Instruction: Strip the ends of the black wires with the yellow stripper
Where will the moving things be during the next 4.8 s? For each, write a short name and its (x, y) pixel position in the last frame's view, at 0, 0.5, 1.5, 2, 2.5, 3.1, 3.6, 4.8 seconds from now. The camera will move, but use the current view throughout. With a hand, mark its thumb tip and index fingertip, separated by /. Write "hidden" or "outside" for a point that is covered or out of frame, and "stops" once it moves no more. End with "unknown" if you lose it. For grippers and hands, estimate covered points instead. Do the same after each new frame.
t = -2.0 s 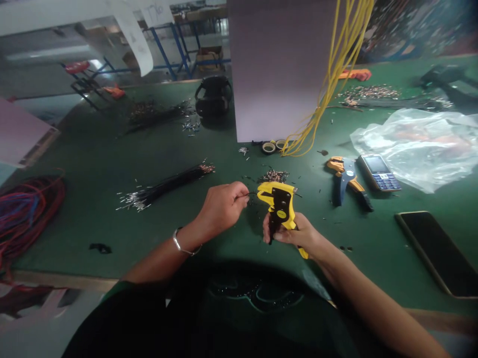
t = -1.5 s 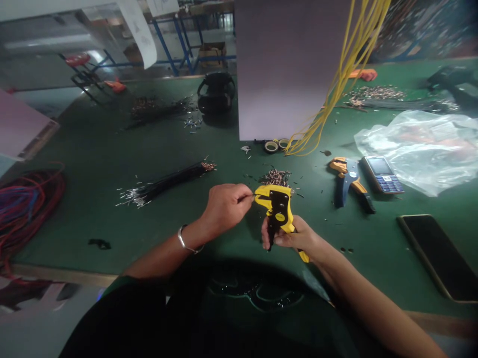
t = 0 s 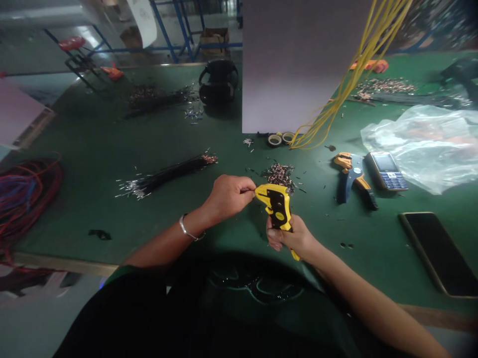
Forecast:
yellow wire stripper: (279, 214) (274, 212) (280, 207) (280, 206) (279, 208) (280, 210) (277, 209) (283, 204)
right hand: (266, 232)/(272, 231) (266, 235)/(269, 227) (274, 235)/(268, 221) (276, 235)/(267, 220) (273, 237)/(266, 224) (269, 232)/(271, 229) (266, 231)/(271, 227) (275, 232)/(268, 219)

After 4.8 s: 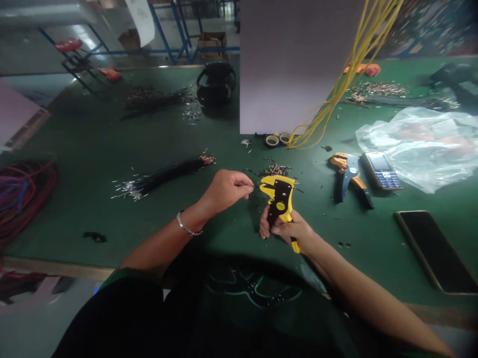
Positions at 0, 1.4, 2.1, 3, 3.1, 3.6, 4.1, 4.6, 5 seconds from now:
yellow wire stripper: (281, 204) (280, 213) (280, 215) (278, 217) (278, 217) (279, 216) (284, 210) stops
right hand: (273, 232)/(267, 219) (277, 244)/(264, 228) (273, 243)/(267, 234) (268, 243)/(271, 238) (268, 243)/(271, 238) (269, 242)/(271, 237) (274, 240)/(270, 227) (274, 238)/(268, 225) (274, 236)/(268, 222)

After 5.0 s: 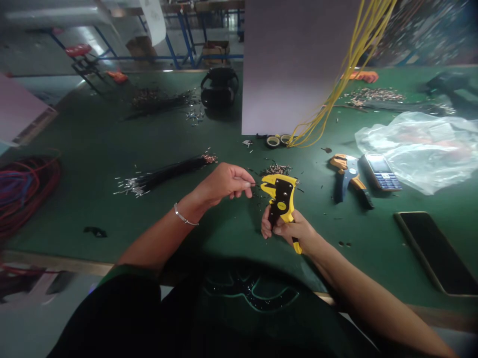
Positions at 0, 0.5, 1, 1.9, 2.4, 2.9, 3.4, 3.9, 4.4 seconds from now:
yellow wire stripper: (282, 204) (287, 201) (314, 184) (329, 177) (304, 186) (286, 207) (280, 210) (282, 213) (285, 213)
short black wire piece: hidden hidden hidden (274, 182) (256, 203) (269, 220) (267, 224) stops
left hand: (252, 186)/(255, 187) (252, 185)/(251, 186) (240, 204)/(243, 205) (270, 190)/(273, 190) (256, 204)/(257, 204) (268, 222)/(268, 222) (269, 223)/(267, 227) (265, 227)/(265, 231) (262, 227)/(265, 232)
right hand: (274, 232)/(268, 218) (279, 229)/(273, 216) (297, 210)/(296, 196) (306, 200)/(309, 188) (288, 210)/(287, 197) (273, 226)/(276, 218) (273, 227)/(274, 219) (272, 225)/(272, 218) (271, 225)/(270, 222)

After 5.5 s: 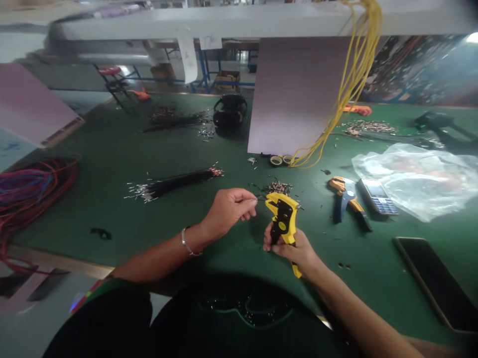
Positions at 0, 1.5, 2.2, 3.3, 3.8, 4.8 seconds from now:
yellow wire stripper: (282, 224) (283, 228) (282, 231) (282, 233) (281, 234) (274, 225)
short black wire piece: (258, 200) (258, 206) (257, 207) stops
left hand: (257, 204)/(257, 205) (258, 210)/(260, 212) (257, 211)/(258, 213) (257, 211)/(258, 213) (256, 211)/(258, 212) (254, 211)/(258, 218)
right hand: (271, 249)/(269, 235) (278, 258)/(268, 245) (274, 257)/(269, 248) (269, 257)/(270, 252) (268, 257)/(270, 251) (261, 246)/(263, 240)

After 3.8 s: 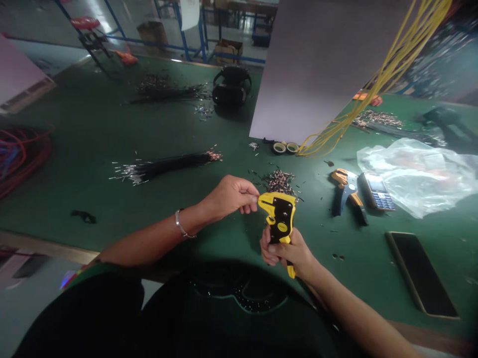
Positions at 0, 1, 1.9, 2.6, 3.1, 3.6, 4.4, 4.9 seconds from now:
yellow wire stripper: (282, 226) (276, 217) (279, 217) (275, 232) (273, 232) (272, 233) (288, 209) (274, 210)
short black wire piece: (258, 197) (260, 200) (269, 213) hidden hidden hidden (271, 218) (266, 212)
left hand: (258, 201)/(259, 202) (255, 202)/(259, 209) (263, 216)/(266, 227) (273, 231)/(270, 233) (279, 229)/(265, 232) (280, 230)/(264, 231) (269, 219)/(268, 224) (263, 216)/(266, 220)
right hand: (267, 249)/(269, 243) (261, 238)/(262, 231) (268, 232)/(269, 223) (277, 236)/(274, 227) (278, 235)/(274, 228) (278, 235)/(274, 230) (276, 228)/(275, 219) (273, 221)/(279, 212)

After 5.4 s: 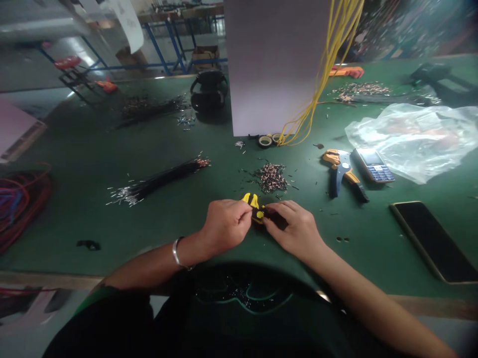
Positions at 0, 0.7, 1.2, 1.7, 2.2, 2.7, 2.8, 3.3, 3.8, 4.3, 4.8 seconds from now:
yellow wire stripper: (259, 213) (262, 212) (262, 212) (262, 212) (261, 215) (266, 214) (266, 214) (269, 211) (269, 211) (269, 214) (267, 217)
short black wire piece: (259, 215) (264, 224) (265, 225) (261, 222) (242, 211) (228, 215) (233, 214) (249, 208) (250, 211) (250, 214) (249, 222)
left hand: (246, 211)/(249, 219) (259, 224)/(259, 235) (265, 227)/(261, 232) (259, 223)/(259, 229) (238, 214)/(240, 221) (228, 218)/(230, 222) (233, 219)/(236, 221) (246, 212)/(252, 222) (246, 214)/(253, 222) (249, 218)/(251, 231) (248, 224)/(248, 234)
right hand: (265, 219)/(265, 214) (268, 224)/(269, 225) (270, 224)/(270, 226) (272, 215)/(272, 217) (269, 232)/(271, 213) (280, 237)/(261, 219) (279, 249)/(257, 221) (269, 244)/(258, 222) (266, 245)/(257, 222) (265, 245)/(259, 232) (268, 239)/(260, 217)

